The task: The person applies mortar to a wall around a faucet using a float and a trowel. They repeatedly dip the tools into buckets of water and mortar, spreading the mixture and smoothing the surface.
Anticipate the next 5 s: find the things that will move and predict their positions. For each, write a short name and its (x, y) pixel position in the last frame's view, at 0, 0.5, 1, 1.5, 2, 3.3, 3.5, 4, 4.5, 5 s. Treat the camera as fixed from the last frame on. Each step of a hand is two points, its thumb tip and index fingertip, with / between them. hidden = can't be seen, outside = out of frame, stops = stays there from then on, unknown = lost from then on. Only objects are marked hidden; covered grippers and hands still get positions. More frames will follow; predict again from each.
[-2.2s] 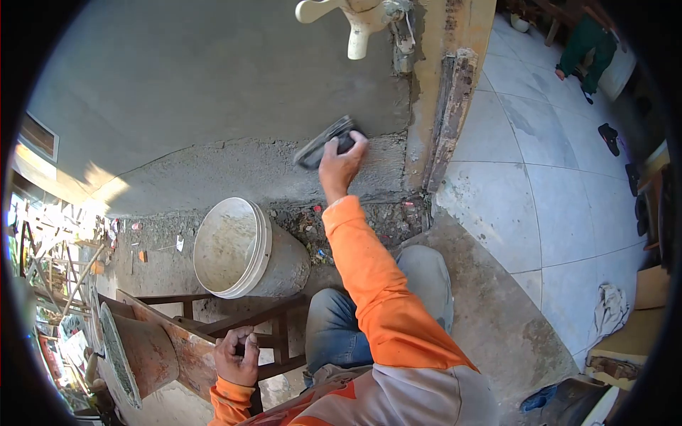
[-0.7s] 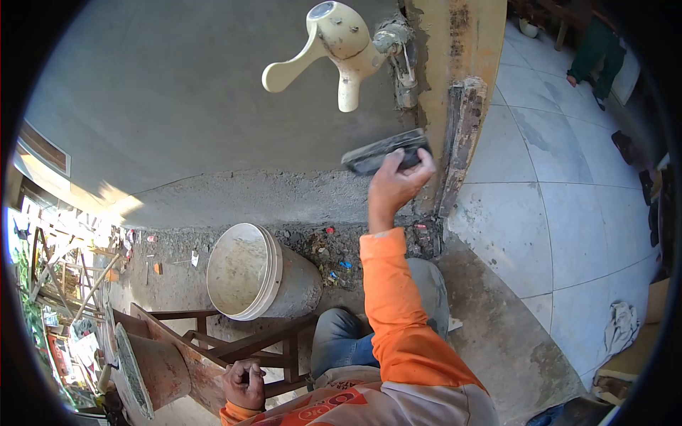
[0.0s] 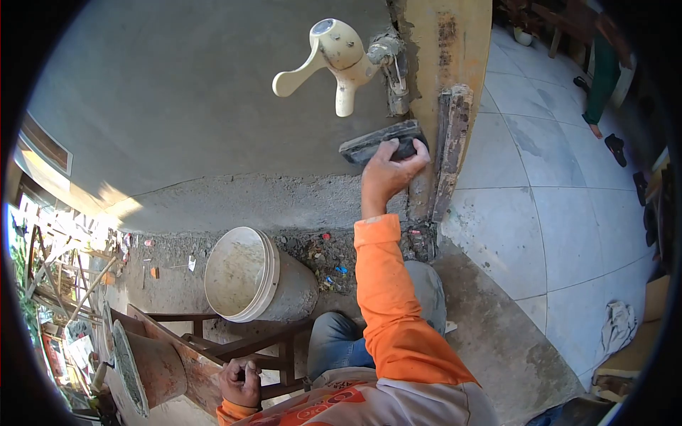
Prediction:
dark rectangular plastering float: (382, 143) (335, 174) (366, 146) (345, 173) (368, 150) (387, 158) (370, 173) (337, 177) (380, 168) (355, 186)
right hand: (376, 139)/(398, 135) (357, 156)/(373, 145) (370, 146)/(388, 138) (353, 164)/(369, 153) (369, 151)/(383, 143) (388, 158)/(405, 151) (366, 168)/(379, 156) (344, 175)/(354, 166) (378, 166)/(394, 160) (375, 174)/(391, 169)

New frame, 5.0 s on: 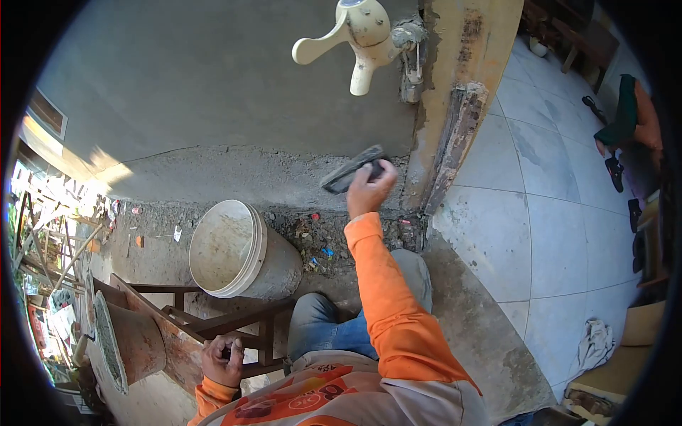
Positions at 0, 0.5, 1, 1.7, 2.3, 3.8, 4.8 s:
dark rectangular plastering float: (354, 169) (368, 151) (181, 300) (177, 352) stops
narrow putty knife with wooden handle: hidden hidden (118, 386) (113, 382) (109, 378) (259, 251) (202, 176)
left hand: (239, 338)/(238, 342) (233, 341)/(233, 343) (230, 350)/(225, 341) (111, 402)/(106, 398) (95, 370)/(94, 375) (220, 349)/(219, 338) (232, 354)/(226, 349)
right hand: (376, 159)/(392, 156) (377, 153)/(392, 152) (177, 267)/(163, 253) (171, 330)/(172, 326) (166, 297)/(165, 296) (252, 245)/(253, 241) (202, 189)/(194, 178)

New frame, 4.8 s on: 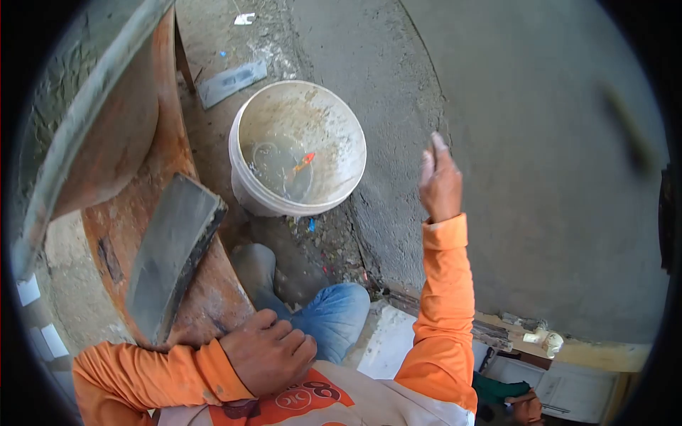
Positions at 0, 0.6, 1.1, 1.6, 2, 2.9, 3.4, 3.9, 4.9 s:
narrow putty knife with wooden handle: (435, 141) (454, 116) (443, 124) (449, 144) (453, 166) (459, 222) (461, 263) (460, 302) (437, 343)
left hand: (306, 360)/(299, 347) (293, 358)/(289, 346) (298, 363)/(294, 350) (301, 362)/(292, 352) (296, 361)/(298, 348) (300, 361)/(306, 352) (299, 361)/(306, 351) (304, 364)/(315, 354) (304, 364)/(308, 351)
right hand: (425, 151)/(434, 133) (457, 128)/(461, 115) (444, 150)/(448, 126) (450, 173)/(454, 149) (453, 197)/(459, 172) (458, 252)/(466, 230) (459, 293)/(468, 272) (458, 326)/(468, 310) (427, 350)/(430, 348)

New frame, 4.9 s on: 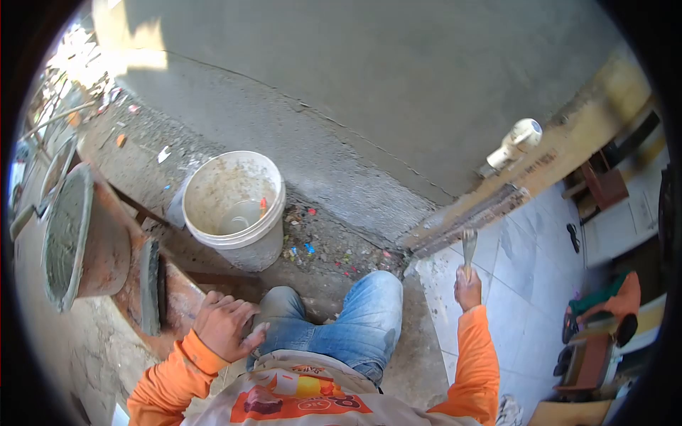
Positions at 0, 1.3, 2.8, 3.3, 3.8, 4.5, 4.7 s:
narrow putty knife with wooden handle: (469, 256) (429, 228) (460, 224) (451, 221) (462, 239) (467, 208) (467, 206)
left hand: (259, 324)/(253, 309) (304, 353)/(310, 329) (303, 357)/(310, 331) (306, 357)/(314, 330) (301, 357)/(308, 332) (295, 357)/(303, 330) (295, 357)/(302, 330)
right hand: (459, 269)/(460, 265) (427, 235)/(430, 230) (447, 236)/(461, 231) (439, 227)/(457, 222) (463, 254)/(472, 240) (479, 213)/(479, 205) (478, 213)/(479, 205)

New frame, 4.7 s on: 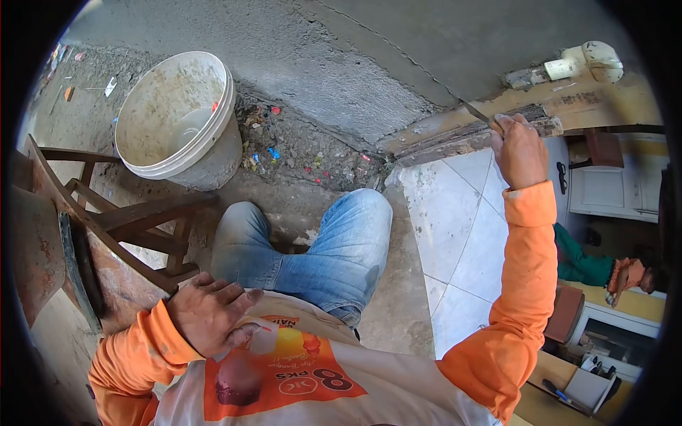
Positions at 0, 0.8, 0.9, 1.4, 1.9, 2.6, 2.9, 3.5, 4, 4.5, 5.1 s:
narrow putty knife with wooden handle: (485, 118) (461, 144) (471, 137) (467, 135) (442, 139) (456, 136) (431, 146) (448, 151) (442, 139) (432, 123) (449, 136)
left hand: (251, 328)/(255, 290) (246, 333)/(254, 293) (245, 333)/(255, 293) (247, 332)/(255, 293) (256, 323)/(257, 287) (259, 325)/(260, 288) (264, 324)/(261, 287) (262, 327)/(261, 291) (262, 331)/(265, 294) (264, 335)/(270, 297) (255, 332)/(267, 297)
right hand: (500, 132)/(501, 121) (467, 159)/(472, 148) (478, 155)/(484, 142) (471, 152)/(477, 142) (447, 156)/(456, 145) (458, 154)/(464, 146) (432, 154)/(441, 145) (438, 165)/(457, 154) (424, 147)/(447, 143) (409, 115)/(433, 122) (427, 155)/(451, 138)

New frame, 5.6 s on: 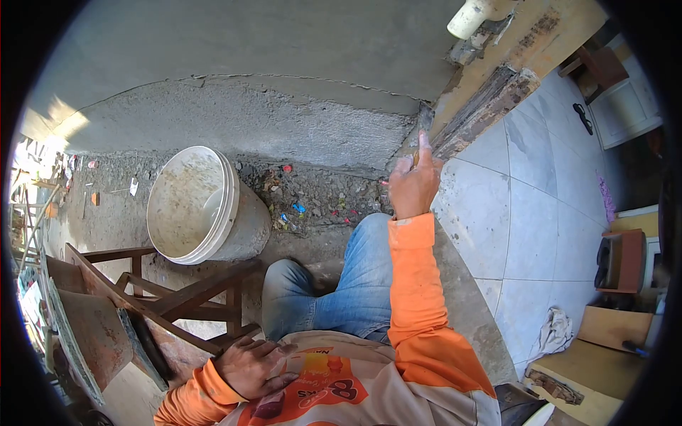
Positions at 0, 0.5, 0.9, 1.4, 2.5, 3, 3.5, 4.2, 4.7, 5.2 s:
narrow putty knife with wooden handle: (423, 130) (355, 164) (424, 151) (412, 130) (409, 131) (427, 139) (432, 133) (429, 136) (431, 137) (398, 132)
right hand: (407, 157)/(425, 129) (346, 181)/(360, 159) (408, 164)/(425, 144) (395, 151)/(416, 130) (381, 143)/(403, 124) (429, 148)/(431, 137) (434, 137)/(437, 130) (431, 141)/(434, 134) (430, 142)/(433, 135) (397, 135)/(400, 130)

